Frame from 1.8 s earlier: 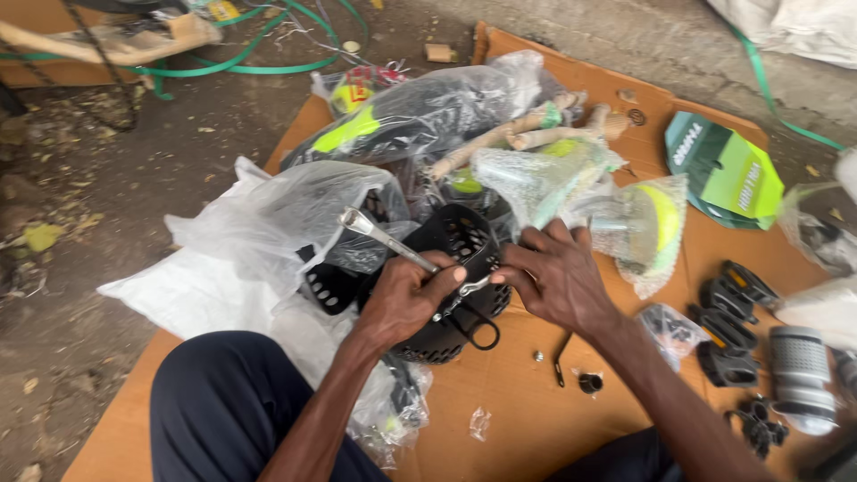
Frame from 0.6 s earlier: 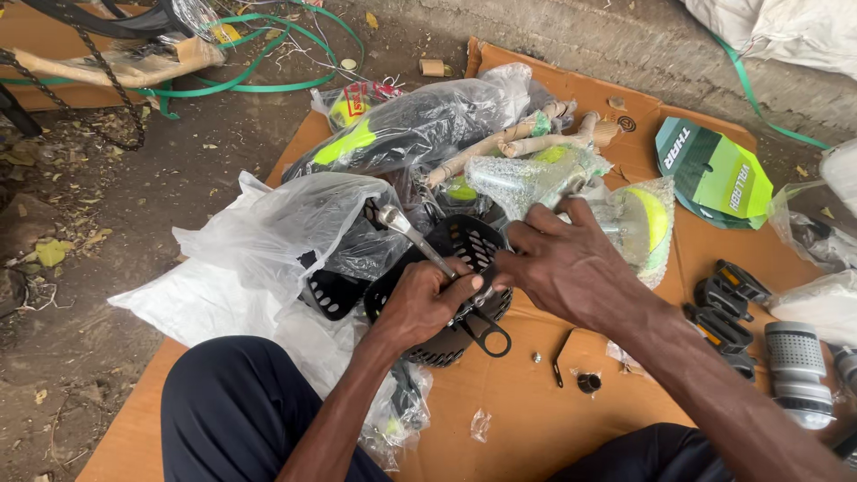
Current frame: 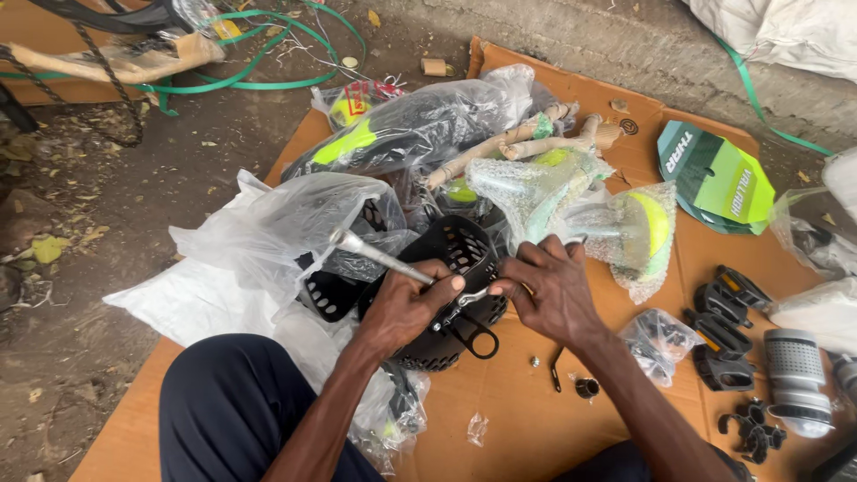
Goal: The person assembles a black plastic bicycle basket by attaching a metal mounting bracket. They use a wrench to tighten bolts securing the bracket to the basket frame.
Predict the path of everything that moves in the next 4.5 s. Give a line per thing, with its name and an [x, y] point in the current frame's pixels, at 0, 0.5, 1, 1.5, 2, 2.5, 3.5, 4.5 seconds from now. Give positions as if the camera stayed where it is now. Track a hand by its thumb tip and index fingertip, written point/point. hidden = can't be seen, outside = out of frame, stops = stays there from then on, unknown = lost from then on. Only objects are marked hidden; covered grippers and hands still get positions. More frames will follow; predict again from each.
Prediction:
black plastic bicycle basket: [435, 292] [442, 296] [435, 288] [624, 303] [719, 153] [708, 233] stops
long offset ring wrench: [391, 262] [405, 261] [380, 256] [155, 311] [417, 361] [487, 318] stops
silver ring wrench: [516, 277] [519, 303] [514, 395] [462, 403] stops
large translucent plastic bag: [295, 230] [295, 230] [295, 230] [295, 230] [295, 230] [295, 230] [316, 249] [351, 307]
left hand: [462, 281]/[450, 300] [467, 283]/[455, 302] [459, 279]/[448, 295] [258, 284]/[290, 303] [399, 398]/[378, 400] [424, 354]/[425, 323] [292, 232]/[269, 235] [367, 303]/[364, 305]
right hand: [492, 288]/[508, 282] [490, 303]/[502, 306] [512, 331]/[501, 325] [696, 331]/[682, 322] [710, 169]/[692, 172] [700, 295]/[682, 285] [339, 308]/[341, 303] [425, 358]/[388, 361]

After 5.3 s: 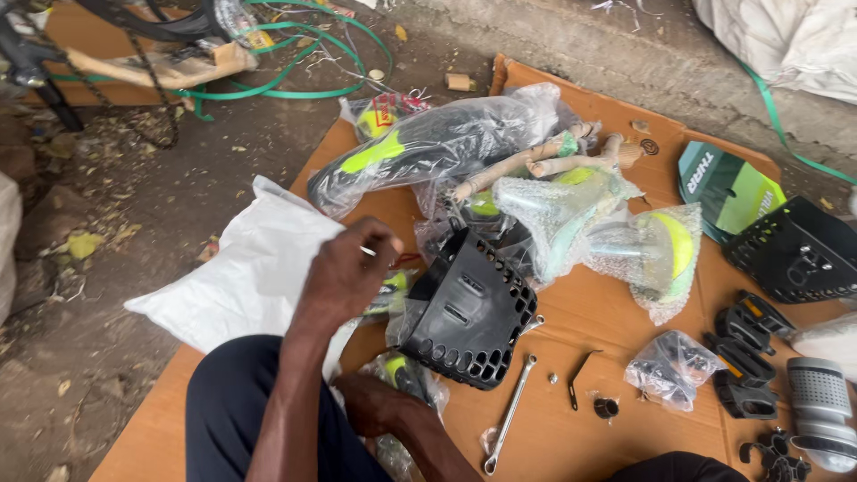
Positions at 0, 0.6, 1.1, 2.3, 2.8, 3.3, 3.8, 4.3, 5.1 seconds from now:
black plastic bicycle basket: [466, 311] [461, 306] [394, 198] [480, 325] [457, 303] stops
large translucent plastic bag: [341, 382] [373, 394] stops
small clear hardware bag: hidden hidden hidden [539, 373] [550, 428] [553, 393] [542, 383] [549, 379] [556, 381]
left hand: [398, 242]/[392, 244] [454, 304]/[439, 307] [353, 210]/[362, 210] [443, 283]/[436, 243] [510, 369]/[503, 378] [553, 368]/[539, 379] [553, 375]/[544, 375] [557, 377]/[554, 376] [548, 374]/[549, 377]
right hand: [363, 415]/[332, 393] [450, 476]/[448, 469] [448, 457]/[439, 447] [580, 365]/[573, 360] [573, 406]/[587, 398] [594, 387]/[599, 375] [563, 383]/[562, 372] [563, 379]/[554, 371] [577, 371]/[562, 356]

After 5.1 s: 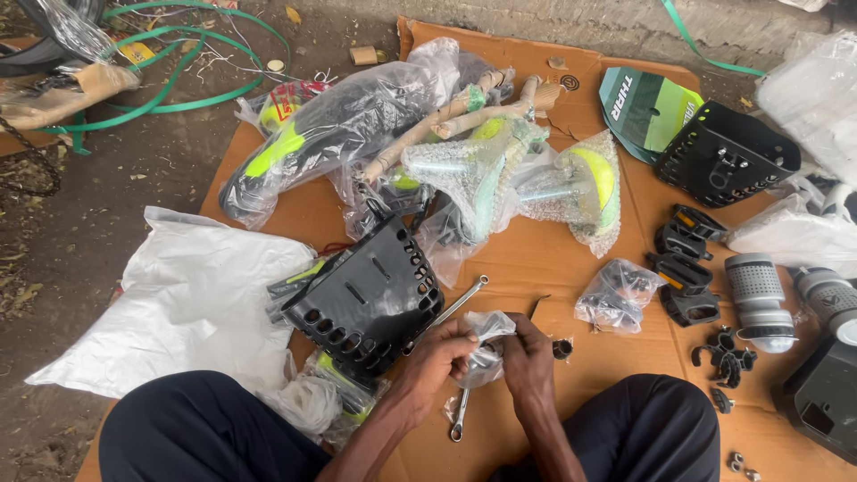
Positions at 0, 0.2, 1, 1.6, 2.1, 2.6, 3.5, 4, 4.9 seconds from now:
small clear hardware bag: [483, 347] [468, 352] [506, 362] [479, 341] [492, 337] [472, 324] [465, 356] [484, 381] [385, 408]
small silver slotted plate: hidden [477, 326] [499, 344] [451, 362] stops
flat black metal strip: hidden hidden hidden hidden [489, 349] [498, 351] [503, 342] [514, 346] [487, 323]
left hand: [472, 342]/[473, 345] [465, 333]/[464, 343] [485, 343]/[482, 358] [471, 334]/[468, 309] [458, 311]/[458, 305] [429, 293]/[436, 299] [484, 334]/[470, 320] [486, 368]/[473, 337] [370, 249]/[378, 255]
right hand: [505, 332]/[489, 320] [491, 334]/[490, 322] [550, 326]/[537, 325] [512, 336]/[503, 325] [555, 327]/[530, 317] [547, 340]/[538, 336] [480, 365]/[493, 329] [520, 349]/[524, 319] [413, 397]/[402, 380]

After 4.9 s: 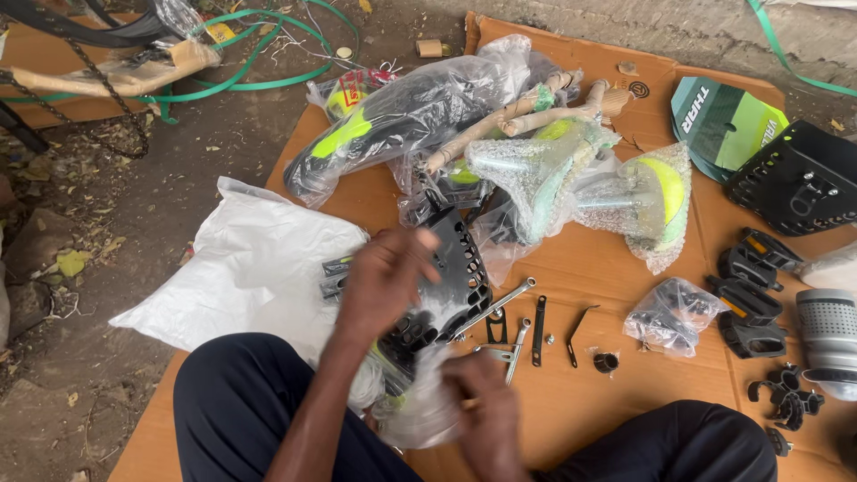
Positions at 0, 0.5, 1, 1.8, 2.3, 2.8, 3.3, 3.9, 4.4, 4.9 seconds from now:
black plastic bicycle basket: [431, 292] [427, 291] [429, 289] [409, 289] stops
small clear hardware bag: [426, 399] [384, 397] [372, 398] [352, 400] stops
small silver slotted plate: [498, 353] [498, 353] [498, 353] hidden hidden hidden hidden [482, 356] [522, 329] [523, 324]
left hand: [429, 241]/[434, 249] [402, 242]/[392, 266] [402, 245]/[390, 239] [521, 344]/[524, 336] [520, 332]/[505, 345] [513, 326]/[499, 343] [510, 309]/[499, 336] [497, 297]/[492, 296] [498, 299]/[501, 300] [512, 321]/[521, 324]
right hand: [454, 391]/[445, 373] [347, 391]/[339, 382] [426, 379]/[423, 374] [541, 343]/[534, 339] [529, 342]/[530, 333] [525, 342]/[507, 330] [523, 345]/[516, 346] [491, 360]/[495, 358] [524, 346]/[521, 341] [523, 339]/[527, 340]

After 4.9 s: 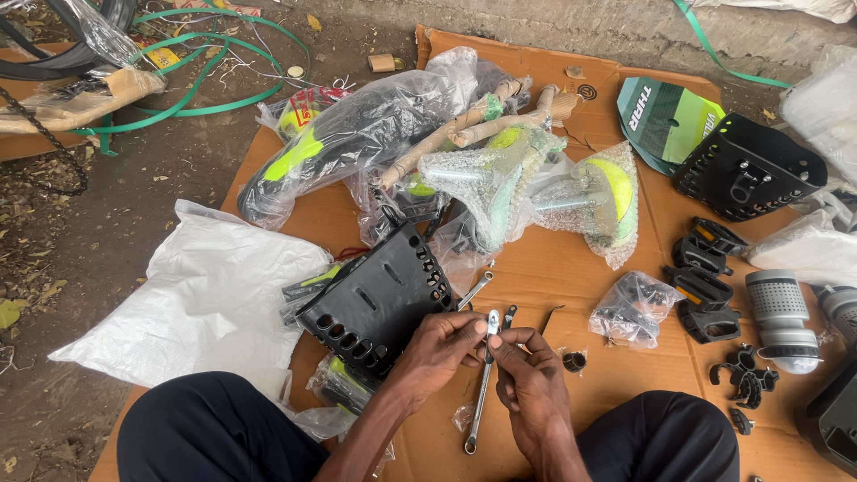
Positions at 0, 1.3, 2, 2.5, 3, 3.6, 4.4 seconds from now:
black plastic bicycle basket: [376, 303] [393, 312] [391, 313] [390, 313] [308, 252] [381, 301] [407, 304]
black ring mounting bracket: [460, 326] [460, 326] [460, 326] [460, 326] [460, 326] [448, 327] [477, 319]
left hand: [483, 326]/[493, 327] [392, 294]/[401, 292] [367, 270]/[392, 292] [381, 278]/[391, 297] [247, 241]/[263, 237] [357, 269]/[366, 281] [398, 285]/[406, 283]
right hand: [495, 343]/[499, 343] [367, 374]/[420, 288] [359, 375]/[418, 290] [358, 374]/[414, 289] [519, 347]/[522, 341] [458, 342]/[471, 304] [476, 322]/[518, 280]

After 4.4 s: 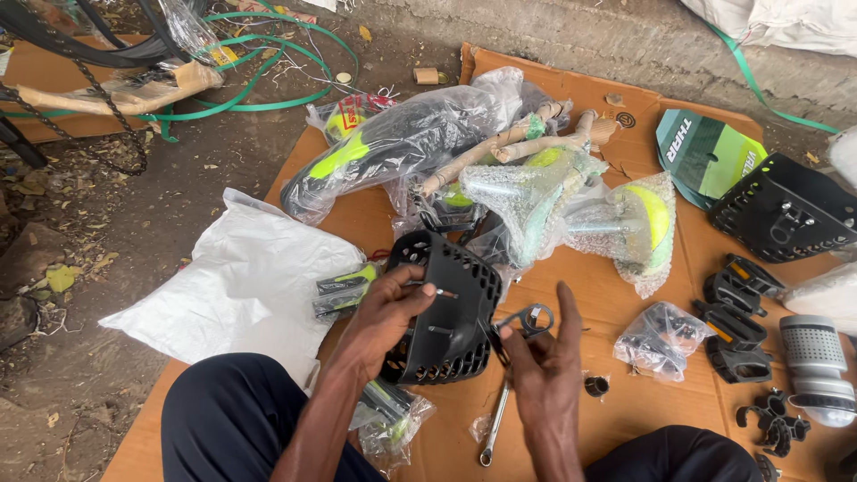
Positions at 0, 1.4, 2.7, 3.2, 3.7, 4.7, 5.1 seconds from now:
black ring mounting bracket: [526, 323] [470, 320] [478, 316] [473, 314] stops
left hand: [433, 288]/[440, 287] [459, 327]/[467, 288] [473, 331]/[458, 282] [477, 330]/[461, 281] [476, 330]/[464, 282] [484, 331]/[467, 287] [477, 328]/[459, 284]
right hand: [506, 332]/[550, 295] [478, 321]/[485, 314] [499, 313]/[500, 298] [491, 315]/[493, 304] [492, 312]/[497, 308] [493, 313]/[498, 317] [488, 308]/[497, 307]

